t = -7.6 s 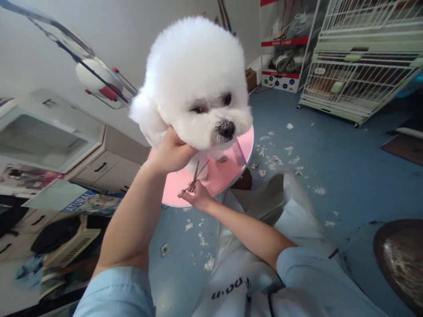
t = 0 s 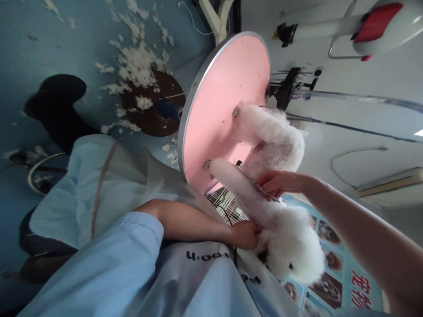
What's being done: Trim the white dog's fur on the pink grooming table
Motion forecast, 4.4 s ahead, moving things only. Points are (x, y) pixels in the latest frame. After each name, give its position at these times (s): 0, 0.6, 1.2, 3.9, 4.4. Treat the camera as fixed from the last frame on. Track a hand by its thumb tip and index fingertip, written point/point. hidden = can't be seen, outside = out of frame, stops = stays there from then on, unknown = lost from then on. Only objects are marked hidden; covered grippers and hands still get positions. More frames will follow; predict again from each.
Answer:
white fluffy dog: (274, 198) (276, 198) (276, 199) (285, 227) (289, 224)
steel grooming scissors: (263, 191) (263, 189) (261, 189) (218, 237) (222, 185)
left hand: (264, 240)/(259, 243) (264, 242)/(258, 246) (265, 241)/(258, 244) (279, 243)/(271, 232) (278, 254)/(272, 244)
right hand: (261, 194)/(265, 198) (258, 188)/(259, 192) (258, 191)/(259, 194) (221, 228)/(218, 225) (214, 195)/(218, 187)

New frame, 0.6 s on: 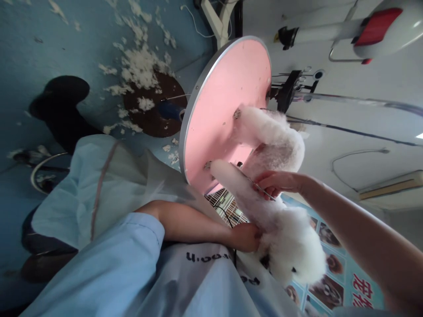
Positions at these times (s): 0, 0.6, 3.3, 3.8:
white fluffy dog: (276, 201) (277, 202) (285, 229) (289, 227)
steel grooming scissors: (263, 191) (262, 191) (218, 238) (223, 187)
left hand: (264, 245)/(258, 248) (265, 244)/(258, 246) (279, 246)/(271, 234) (278, 257)/(272, 246)
right hand: (259, 191)/(259, 194) (258, 193)/(260, 196) (221, 229)/(218, 227) (214, 196)/(218, 188)

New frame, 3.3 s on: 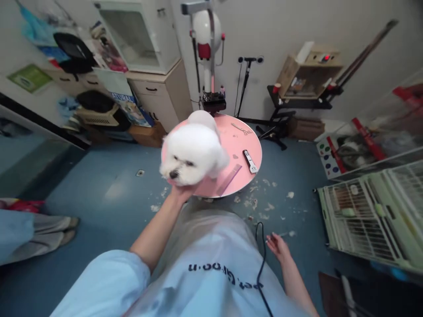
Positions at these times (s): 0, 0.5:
steel grooming scissors: (278, 236) (219, 178)
right hand: (263, 219)/(266, 220) (219, 189)/(221, 182)

